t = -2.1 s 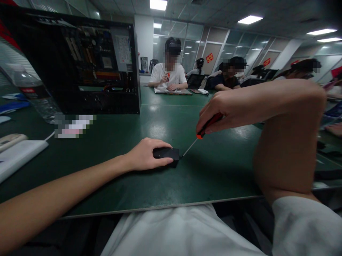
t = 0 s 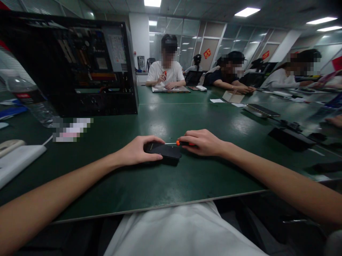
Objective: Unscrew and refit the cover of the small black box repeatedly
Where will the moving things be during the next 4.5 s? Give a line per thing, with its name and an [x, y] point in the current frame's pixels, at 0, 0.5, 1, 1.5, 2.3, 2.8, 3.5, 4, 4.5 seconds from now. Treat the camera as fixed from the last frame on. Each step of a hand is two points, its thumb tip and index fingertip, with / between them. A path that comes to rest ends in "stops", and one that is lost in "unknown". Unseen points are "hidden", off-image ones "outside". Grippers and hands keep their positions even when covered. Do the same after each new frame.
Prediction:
orange and black screwdriver: [180, 143] [180, 141] [184, 137] [176, 157] stops
small black box base: [167, 158] [170, 157] [166, 153] [162, 153] [259, 121] [253, 124] stops
flat black box cover: [164, 149] [166, 148] [158, 138] [155, 142] [154, 152] [161, 162] [207, 103] [259, 109] [257, 117]
left hand: [164, 158]/[165, 146] [168, 158]/[168, 145] [156, 136]/[155, 141] [152, 139]/[150, 141] [156, 146]/[148, 146] [164, 157]/[155, 155] [170, 165]/[180, 154] stops
right hand: [184, 148]/[178, 142] [184, 145]/[178, 141] [186, 140]/[184, 137] [170, 161]/[163, 144] [260, 120]/[269, 120] [189, 123]/[185, 121] [210, 100]/[200, 103] [263, 114]/[263, 115] [254, 120]/[257, 118]

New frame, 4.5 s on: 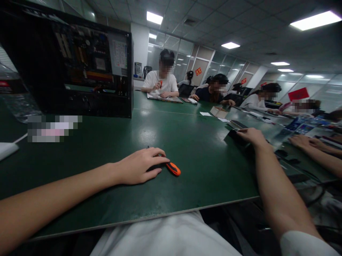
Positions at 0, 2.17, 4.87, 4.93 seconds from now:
orange and black screwdriver: [170, 166] [164, 153] [177, 135] [176, 136]
small black box base: hidden [242, 149] [163, 158] [164, 159]
flat black box cover: hidden [243, 144] [159, 152] [160, 153]
left hand: [160, 171]/[171, 163] [160, 157]/[165, 153] [162, 164]/[166, 156] [162, 166]/[166, 155]
right hand: [236, 135]/[239, 133] [238, 149]/[239, 148] [182, 132]/[179, 133] [182, 132]/[178, 134]

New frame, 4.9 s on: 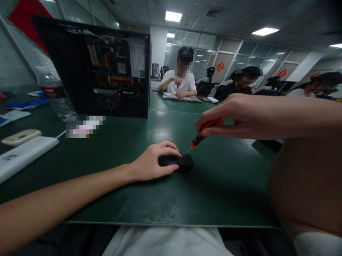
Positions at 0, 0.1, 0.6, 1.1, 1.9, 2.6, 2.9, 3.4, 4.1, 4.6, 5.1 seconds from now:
orange and black screwdriver: [197, 140] [196, 141] [193, 141] [191, 142] [194, 142] [189, 139] [186, 140] [202, 127] [196, 131] [194, 131] [198, 137]
left hand: [177, 168]/[182, 160] [177, 170]/[182, 159] [177, 169]/[177, 157] [176, 169]/[178, 157] [175, 169]/[179, 157] [178, 163]/[182, 161] [178, 160]/[178, 163] [181, 167]/[182, 156] [182, 167]/[182, 156] [182, 167]/[182, 156] [176, 172]/[181, 160]
right hand: [203, 136]/[197, 137] [203, 137]/[197, 138] [200, 136]/[194, 138] [199, 136]/[193, 137] [201, 139]/[194, 138] [200, 137]/[189, 140] [180, 136]/[170, 131] [202, 120]/[197, 123] [194, 124]/[190, 124] [194, 125]/[189, 125] [199, 133]/[193, 135]

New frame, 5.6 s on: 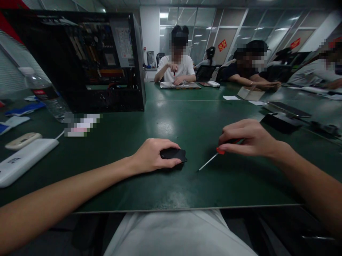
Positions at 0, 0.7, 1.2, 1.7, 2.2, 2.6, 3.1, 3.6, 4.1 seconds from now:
orange and black screwdriver: [221, 150] [200, 149] [193, 143] [197, 147] [191, 145] [189, 144] [190, 144] [189, 146] [186, 146]
left hand: [179, 162]/[180, 152] [181, 169]/[180, 152] [178, 164]/[179, 150] [175, 160]/[179, 146] [174, 161]/[175, 146] stops
right hand: [215, 149]/[218, 149] [197, 149]/[199, 149] [189, 141]/[192, 140] [197, 154]/[194, 147] [194, 149]/[187, 145] [193, 148]/[183, 142] [194, 148]/[184, 143] [194, 151]/[185, 146] [188, 151]/[181, 148]

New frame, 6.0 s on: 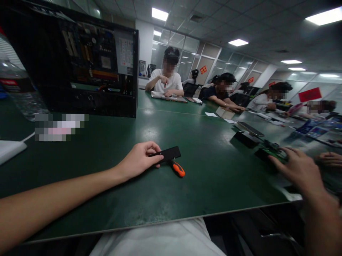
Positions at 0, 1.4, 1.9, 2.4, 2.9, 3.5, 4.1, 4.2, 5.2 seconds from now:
orange and black screwdriver: [174, 165] [174, 165] [174, 165] [174, 165] [174, 165] [174, 165] [170, 169] [170, 167] [173, 125]
small black box base: [244, 140] [244, 140] [244, 140] [244, 140] [244, 140] [244, 140] [244, 140] [244, 140] [163, 161]
flat black box cover: [247, 135] [247, 135] [247, 135] [247, 135] [247, 135] [247, 135] [247, 135] [247, 135] [161, 154]
flat black box cover: [166, 154] [274, 152] [275, 152] [273, 153] [273, 150] [271, 149] [273, 154] [273, 154] hidden
left hand: [165, 157]/[161, 155] [164, 171]/[173, 171] [163, 171]/[173, 171] [163, 171]/[174, 171] [163, 170]/[173, 171] [162, 172]/[176, 170] [168, 172]/[175, 170] [168, 172]/[175, 168] [164, 159]/[164, 134]

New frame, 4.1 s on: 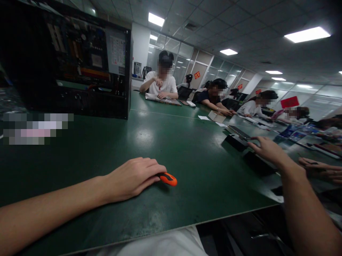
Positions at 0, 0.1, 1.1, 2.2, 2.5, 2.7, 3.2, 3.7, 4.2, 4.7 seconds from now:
orange and black screwdriver: [160, 175] [160, 173] [164, 128] [169, 134] [162, 141] [159, 140] stops
small black box base: [235, 144] [235, 144] [155, 165] [158, 166] stops
flat black box cover: [238, 139] [238, 139] [153, 157] stops
left hand: [158, 179]/[166, 176] [158, 178]/[166, 174] [154, 165]/[155, 138] [155, 169]/[157, 156] [155, 170]/[157, 158] [155, 170]/[157, 158] [155, 170]/[157, 158] [149, 174]/[153, 154] [146, 173]/[149, 162] [155, 173]/[159, 156]
right hand: [245, 142]/[251, 146] [239, 137]/[246, 140] [167, 127]/[167, 125] [169, 134]/[165, 130] [163, 137]/[158, 139] [163, 137]/[157, 141] [161, 138]/[157, 140] [162, 138]/[156, 140] [162, 139]/[157, 141] [164, 145]/[156, 142]

